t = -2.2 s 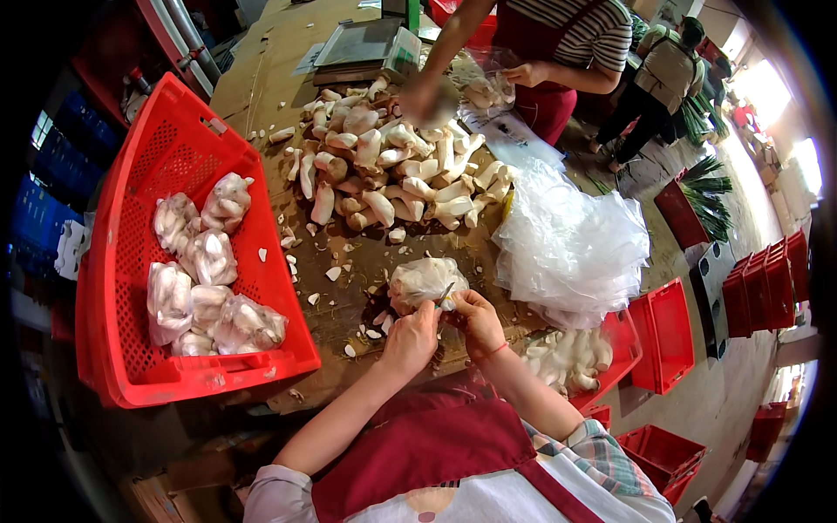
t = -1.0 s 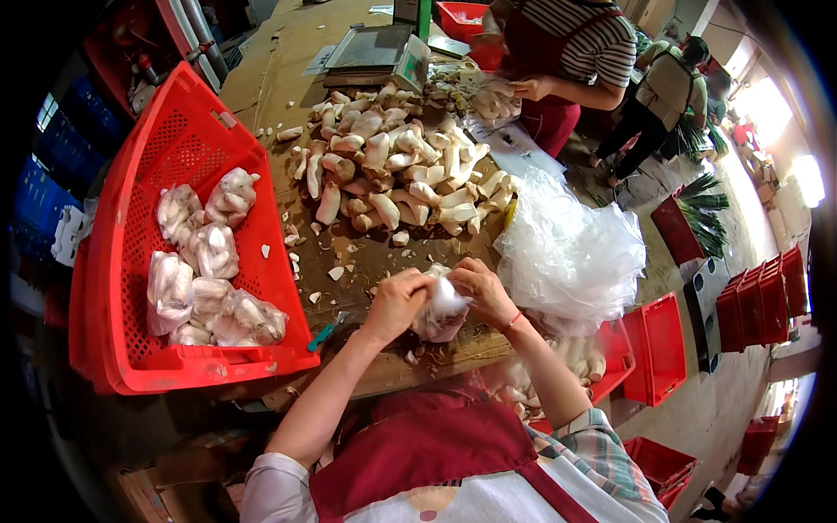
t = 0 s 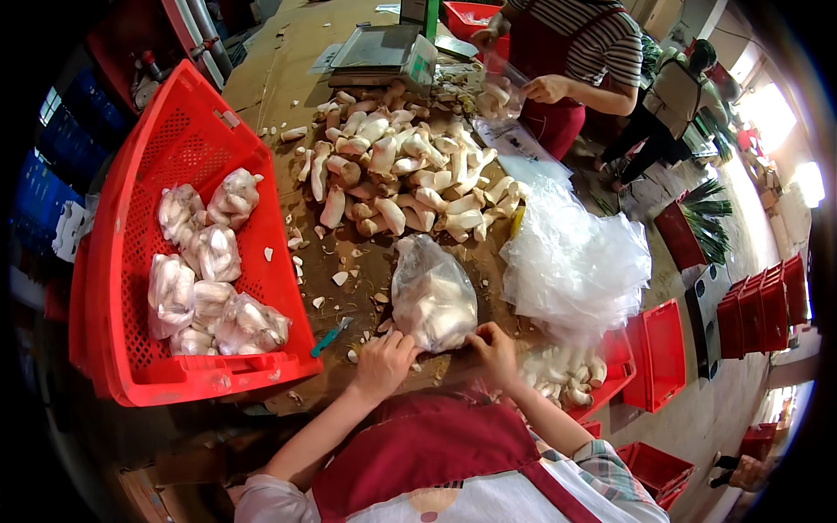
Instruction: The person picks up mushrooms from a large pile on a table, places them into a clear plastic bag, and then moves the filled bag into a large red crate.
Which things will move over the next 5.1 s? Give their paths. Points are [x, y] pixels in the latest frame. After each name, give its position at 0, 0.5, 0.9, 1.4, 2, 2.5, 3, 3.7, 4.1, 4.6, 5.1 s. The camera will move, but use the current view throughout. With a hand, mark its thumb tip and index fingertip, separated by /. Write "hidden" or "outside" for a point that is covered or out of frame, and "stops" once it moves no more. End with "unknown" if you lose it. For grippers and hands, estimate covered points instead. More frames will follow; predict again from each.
clear plastic bag: [433, 295] [432, 286] [434, 258] [421, 224] [613, 219] [601, 247] [587, 241] stops
small king oyster mushroom: hidden hidden hidden hidden [428, 309] [428, 309] [428, 309] [428, 303] [456, 303] hidden hidden
king oyster mushroom: hidden hidden hidden hidden [377, 276] [377, 276] [377, 276] [377, 276] [377, 276] [375, 271] [373, 303]
thick king oyster mushroom: hidden hidden hidden hidden [399, 264] [399, 264] [399, 264] [399, 264] [399, 264] [399, 264] [382, 274]
left hand: [418, 350]/[406, 349] [409, 293]/[389, 296] [395, 231]/[383, 253] [381, 163]/[364, 193] [352, 296]/[346, 289] [406, 332]/[401, 315] [468, 364]/[460, 347] [376, 311]/[378, 310] [379, 296]/[379, 292] [391, 285]/[362, 264] [372, 312]/[359, 294]
right hand: [468, 340]/[477, 333] [464, 293]/[468, 297] [478, 232]/[479, 242] [467, 176]/[481, 168] [654, 223]/[665, 214] [582, 259]/[585, 239] [538, 247]/[538, 234] [430, 312]/[428, 311] [469, 298]/[449, 301] [517, 351]/[519, 334] [388, 282]/[394, 259]

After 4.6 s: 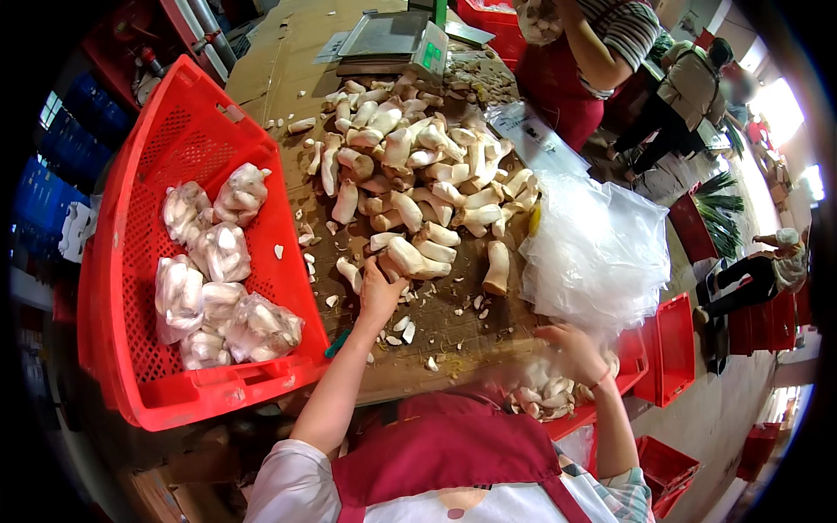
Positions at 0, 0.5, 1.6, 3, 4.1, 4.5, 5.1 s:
king oyster mushroom: [388, 268] [387, 301] [418, 290] [375, 294] hidden hidden hidden
thick king oyster mushroom: [416, 260] [396, 271] [465, 283] [401, 294] hidden hidden hidden
short king oyster mushroom: hidden hidden hidden [461, 106] [485, 262] [473, 260] hidden
left hand: [405, 281]/[374, 260] [386, 310]/[371, 290] [435, 310]/[433, 287] [391, 295]/[400, 287] [392, 141]/[364, 125] [378, 265]/[374, 252] [431, 262]/[430, 232]
right hand: [534, 350]/[535, 333] [402, 279]/[407, 256] [448, 303]/[458, 274] [448, 123]/[463, 113] [484, 240]/[475, 242] [477, 274]/[468, 262] [527, 360]/[527, 340]

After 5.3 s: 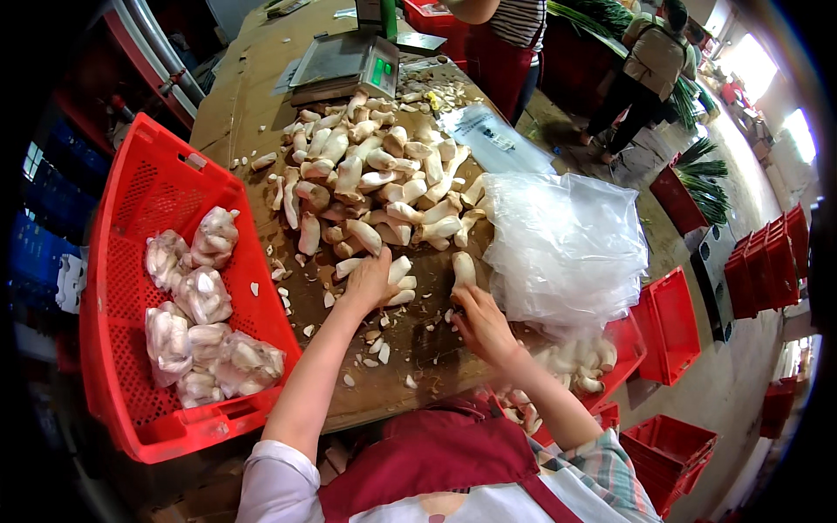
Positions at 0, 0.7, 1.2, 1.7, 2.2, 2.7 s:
large brown-capped king oyster mushroom: [463, 273] [437, 293] [456, 298] [506, 296] [495, 304] [445, 298]
king oyster mushroom: [398, 269] [373, 279] [355, 286] [390, 288] [456, 346] [410, 296]
king oyster mushroom: [404, 282] [404, 282] [374, 297] [401, 313] hidden hidden
small curved king oyster mushroom: [399, 297] [399, 297] [399, 297] [402, 317] hidden hidden
left hand: [394, 288]/[385, 257] [390, 296]/[372, 281] [375, 292]/[372, 281] [409, 300]/[385, 284] [466, 352]/[456, 328] [438, 296]/[432, 278]
right hand: [457, 318]/[458, 289] [443, 290]/[438, 276] [462, 297]/[453, 281] [532, 288]/[506, 270] [511, 301]/[493, 281] [440, 321]/[459, 276]

